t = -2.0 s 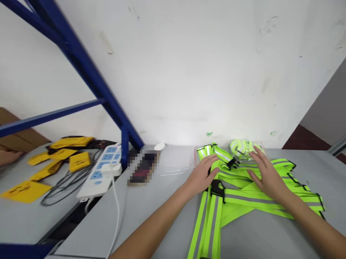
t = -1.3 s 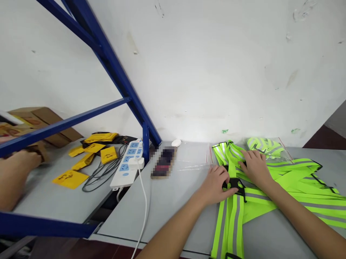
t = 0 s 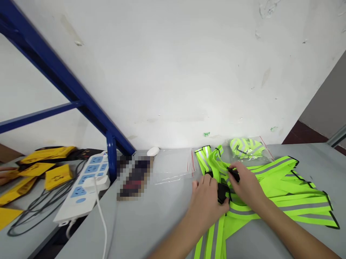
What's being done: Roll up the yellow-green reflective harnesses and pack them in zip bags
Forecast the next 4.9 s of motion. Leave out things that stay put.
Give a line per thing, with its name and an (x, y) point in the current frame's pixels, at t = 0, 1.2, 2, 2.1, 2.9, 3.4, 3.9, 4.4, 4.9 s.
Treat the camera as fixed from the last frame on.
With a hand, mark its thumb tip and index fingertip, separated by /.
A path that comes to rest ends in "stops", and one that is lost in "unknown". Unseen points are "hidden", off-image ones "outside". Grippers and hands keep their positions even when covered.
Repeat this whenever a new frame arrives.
yellow-green reflective harness: (241, 183) (233, 184) (240, 183) (240, 183) (238, 183) (238, 185) (230, 181) (230, 179) (234, 176)
left hand: (224, 197)/(218, 193) (227, 191)/(224, 186) (225, 183)/(219, 171) (225, 183)/(219, 169) (221, 180)/(218, 166) (229, 198)/(231, 182) (227, 197)/(223, 175) (224, 188)/(223, 171) (208, 169)/(206, 161)
right hand: (229, 173)/(229, 171) (219, 174)/(218, 180) (229, 161)/(231, 161) (229, 163)/(230, 163) (224, 169)/(223, 167) (224, 158)/(216, 152) (220, 159)/(226, 155) (214, 152)/(218, 151) (213, 204)/(207, 196)

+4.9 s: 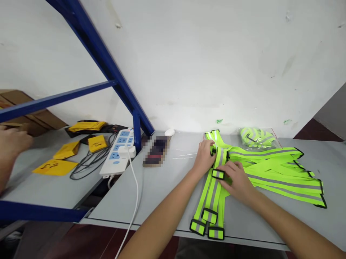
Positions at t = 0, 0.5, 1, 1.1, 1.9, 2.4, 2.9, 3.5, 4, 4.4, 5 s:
yellow-green reflective harness: (241, 158) (242, 159) (243, 161) (243, 161) (238, 161) (240, 159) (240, 159) (240, 159) (245, 160) (259, 174) (279, 181)
left hand: (217, 151)/(216, 144) (213, 146)/(218, 142) (227, 161)/(226, 145) (227, 159)/(225, 145) (219, 156)/(219, 139) (212, 156)/(223, 157) (228, 162)/(223, 162) (219, 169)/(228, 159) (231, 167)/(233, 152) (236, 179)/(247, 179) (266, 206)/(269, 184)
right hand: (220, 177)/(216, 170) (215, 186)/(214, 189) (212, 233)/(208, 203) (211, 225)/(208, 208) (222, 147)/(224, 144) (221, 147)/(222, 148) (225, 146)/(225, 148) (226, 151)/(221, 154) (234, 164)/(230, 154) (257, 196)/(251, 190) (272, 201)/(271, 194)

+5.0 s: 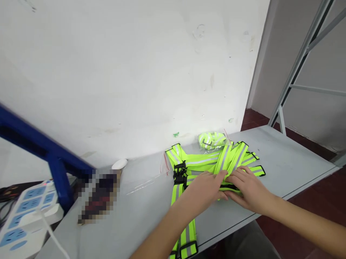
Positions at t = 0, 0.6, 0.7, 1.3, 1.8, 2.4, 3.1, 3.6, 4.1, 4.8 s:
yellow-green reflective harness: (230, 171) (240, 180) (244, 170) (265, 129) (269, 112) (249, 141) (244, 164) (238, 160) (235, 163) (243, 165)
left hand: (227, 198)/(225, 177) (232, 168)/(229, 170) (226, 164)/(226, 164) (260, 139)/(264, 137) (270, 147)/(269, 140) (248, 123)/(250, 120) (244, 167)/(251, 157) (230, 179)/(231, 162) (229, 179)/(228, 165) (232, 182)/(239, 172)
right hand: (227, 191)/(225, 185) (254, 200)/(250, 196) (263, 189)/(260, 183) (273, 115)/(271, 119) (280, 83)/(280, 88) (264, 147)/(264, 142) (240, 182)/(238, 178) (227, 168)/(225, 164) unknown

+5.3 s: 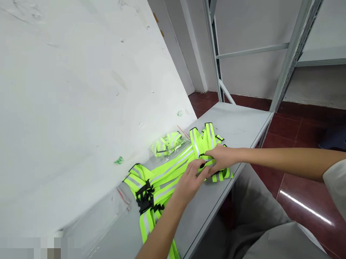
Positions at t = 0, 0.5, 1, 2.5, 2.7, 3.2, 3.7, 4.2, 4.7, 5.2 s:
yellow-green reflective harness: (208, 153) (199, 151) (200, 161) (207, 150) (205, 149) (206, 151) stops
left hand: (201, 172)/(210, 165) (202, 170)/(196, 151) (203, 143)/(205, 145) (203, 109)/(200, 108) (209, 123)/(209, 120) (217, 175)/(216, 167) (210, 170)/(208, 162) (208, 169)/(209, 167) (218, 180)/(211, 165) (212, 168)/(208, 164)
right hand: (206, 176)/(211, 164) (202, 154)/(206, 150) (204, 162)/(210, 163) (216, 163)/(217, 165) (214, 172)/(216, 165) (213, 173)/(215, 160) (215, 163)/(222, 162) (217, 161)/(214, 158) (224, 176)/(215, 163) (218, 161)/(217, 153)

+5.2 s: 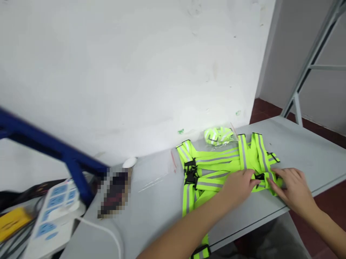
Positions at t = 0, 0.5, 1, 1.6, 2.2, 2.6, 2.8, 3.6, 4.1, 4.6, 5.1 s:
yellow-green reflective harness: (257, 164) (254, 162) (253, 158) (263, 137) (263, 167) (251, 172) (246, 173) (235, 176) (229, 169) (232, 169) (223, 158)
left hand: (260, 182)/(254, 176) (253, 166)/(251, 167) (251, 154)/(256, 162) (267, 152)/(257, 136) (260, 148)/(256, 147) (237, 196)/(240, 189) (233, 198)/(240, 185) (226, 188)/(247, 185) (223, 171)/(220, 153) (226, 168)/(223, 162) unknown
right hand: (268, 180)/(269, 171) (257, 187)/(255, 167) (264, 169)/(259, 163) (265, 140)/(268, 143) (278, 141)/(270, 145) (264, 148)/(255, 152) (259, 151)/(251, 155) (237, 171)/(244, 175) (233, 169)/(232, 172) (234, 131)/(229, 139) (228, 162)/(222, 159)

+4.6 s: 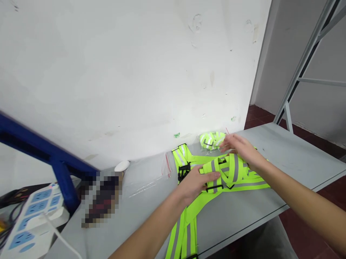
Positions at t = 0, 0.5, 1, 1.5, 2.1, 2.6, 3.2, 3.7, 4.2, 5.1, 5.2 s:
yellow-green reflective harness: (226, 173) (218, 162) (224, 182) (211, 175) (202, 165) (177, 160) (197, 149) (168, 146) (133, 164) (194, 176) (195, 175)
clear zip bag with red seal: (149, 173) (149, 173) (149, 173) (149, 173) (149, 173) (149, 173) (149, 173) (149, 173) (156, 168) (171, 156) (172, 156)
right hand: (228, 136)/(224, 144) (222, 166)/(216, 163) (228, 162)/(215, 146) (217, 175)/(209, 158) (206, 168)/(201, 145) (178, 163)/(184, 151) (194, 150)/(198, 159) (166, 146)/(167, 137) (131, 166)/(132, 154) (193, 176)/(188, 174) (195, 174)/(191, 172)

